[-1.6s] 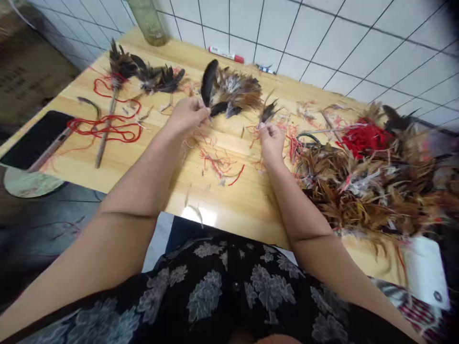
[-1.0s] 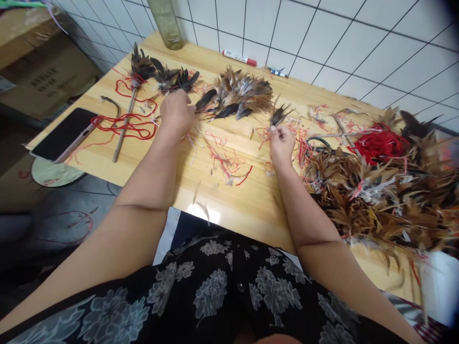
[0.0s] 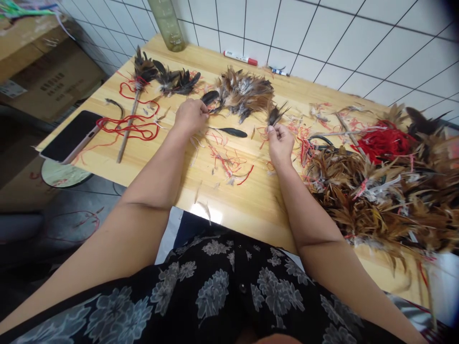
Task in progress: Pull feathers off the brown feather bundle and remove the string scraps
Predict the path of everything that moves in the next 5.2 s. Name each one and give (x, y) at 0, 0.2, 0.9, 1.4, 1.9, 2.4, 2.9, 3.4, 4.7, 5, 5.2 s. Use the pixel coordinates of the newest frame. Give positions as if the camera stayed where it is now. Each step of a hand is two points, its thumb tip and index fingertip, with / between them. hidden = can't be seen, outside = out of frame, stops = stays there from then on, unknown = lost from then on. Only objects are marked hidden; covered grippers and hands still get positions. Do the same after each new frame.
small brown feather bundle: (274, 116) (274, 116) (270, 116) (264, 120) (256, 124) (259, 122) (253, 127) (257, 124) (265, 119) stops
left hand: (207, 117)/(205, 116) (209, 111)/(204, 110) (224, 109)/(217, 111) (244, 110)/(232, 116) (251, 111)/(237, 116) (249, 113)/(236, 116) (252, 120)/(242, 122) (246, 117)/(238, 116) (212, 121)/(210, 119) (199, 91)/(201, 93) (203, 94)/(200, 96)
right hand: (266, 119)/(268, 135) (264, 120)/(268, 134) (261, 121)/(267, 136) (252, 122)/(258, 139) (242, 124)/(252, 142) (246, 124)/(255, 142) (239, 129)/(251, 144) (242, 128)/(254, 143) (258, 131)/(262, 139) stops

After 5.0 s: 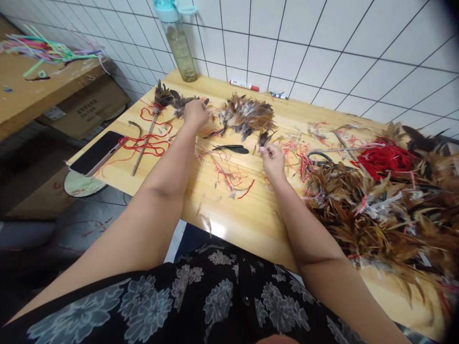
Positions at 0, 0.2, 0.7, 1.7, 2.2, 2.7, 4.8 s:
small brown feather bundle: (264, 139) (263, 138) (263, 138) (254, 142) (257, 142) (260, 142) (252, 144)
left hand: (207, 113)/(208, 114) (210, 116)/(208, 117) (215, 114)/(214, 113) (247, 138)/(249, 142) (252, 142)/(248, 144) (251, 138)/(253, 143) unknown
right hand: (259, 148)/(262, 155) (258, 148)/(262, 155) (257, 147)/(261, 155) (245, 144)/(256, 156) (246, 146)/(257, 156) (245, 146)/(256, 155) (246, 154)/(250, 159)

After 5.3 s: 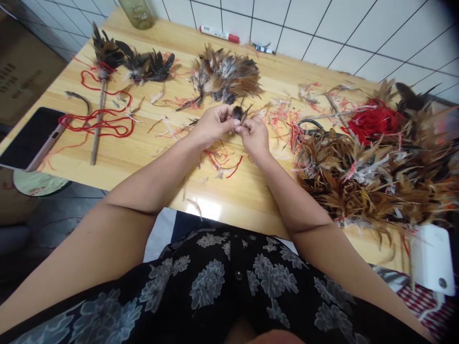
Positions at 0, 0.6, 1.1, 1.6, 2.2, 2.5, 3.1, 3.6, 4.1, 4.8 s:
small brown feather bundle: (238, 114) (228, 111) (228, 112) (258, 100) (252, 104) (247, 107) (239, 114) (239, 113) (243, 110) (243, 116)
left hand: (245, 125)/(232, 121) (243, 117)/(229, 120) (243, 123)/(232, 121) (235, 118)/(230, 116) (234, 125)/(231, 125) (227, 127)/(232, 127) (237, 121)/(230, 125) (231, 107)/(235, 109) (237, 123)/(235, 126) (237, 127)/(233, 126)
right hand: (233, 124)/(238, 133) (229, 122)/(233, 129) (224, 119)/(236, 131) (247, 102)/(249, 119) (243, 107)/(246, 123) (237, 112)/(245, 125) (226, 122)/(240, 132) (225, 123)/(241, 134) (229, 119)/(244, 131) (235, 129)/(238, 135)

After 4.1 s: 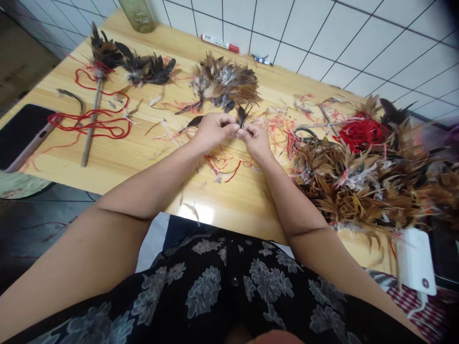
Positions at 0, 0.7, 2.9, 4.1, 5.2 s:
small brown feather bundle: (242, 117) (241, 122) (258, 106) (257, 109) (251, 114)
left hand: (236, 129)/(234, 132) (235, 132)/(232, 132) (235, 124)/(237, 119) (239, 112)/(238, 109) (249, 124)/(241, 119)
right hand: (228, 124)/(242, 137) (233, 135)/(235, 140) (245, 109)/(246, 127) (246, 114)/(248, 128) (238, 119)/(248, 131)

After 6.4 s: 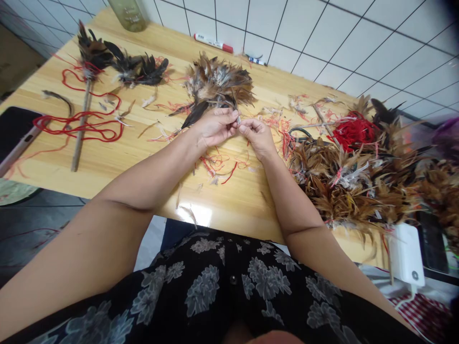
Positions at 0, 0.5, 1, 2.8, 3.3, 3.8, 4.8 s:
small brown feather bundle: (235, 109) (236, 109) (237, 110) (238, 86) (237, 88) (234, 88) (230, 87)
left hand: (246, 111)/(234, 117) (250, 114)/(237, 120) (246, 119)/(233, 121) (197, 92)/(195, 92) (195, 93)/(196, 90) (184, 84)/(183, 89) (186, 81)/(189, 78)
right hand: (231, 122)/(239, 128) (229, 121)/(242, 129) (232, 122)/(238, 128) (235, 86)/(234, 105) (231, 86)/(232, 104) (230, 90)/(230, 105) (229, 95)/(225, 105)

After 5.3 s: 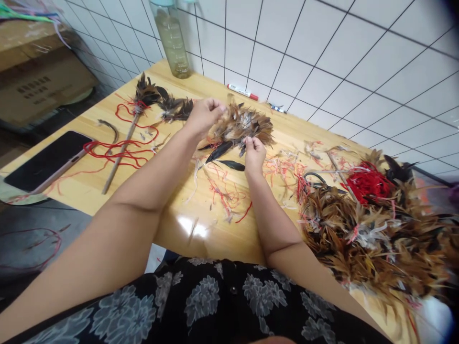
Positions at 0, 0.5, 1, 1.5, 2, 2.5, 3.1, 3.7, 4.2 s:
small brown feather bundle: (250, 132) (240, 134) (240, 131) (245, 130) (244, 130) (242, 132) (242, 133) (241, 132) (254, 128)
left hand: (221, 110)/(221, 113) (235, 139)/(231, 137) (230, 126)/(225, 126) (216, 131)/(214, 132) (220, 123)/(214, 123) (240, 142)/(234, 140) (237, 145)/(233, 140) (236, 140)/(232, 137) (229, 134)/(228, 133)
right hand: (246, 135)/(243, 142) (232, 135)/(233, 144) (233, 131)/(234, 145) (240, 126)/(240, 143) (239, 127)/(239, 144) (239, 127)/(240, 143) (236, 134)/(240, 146) (235, 132)/(239, 145) (247, 127)/(243, 140)

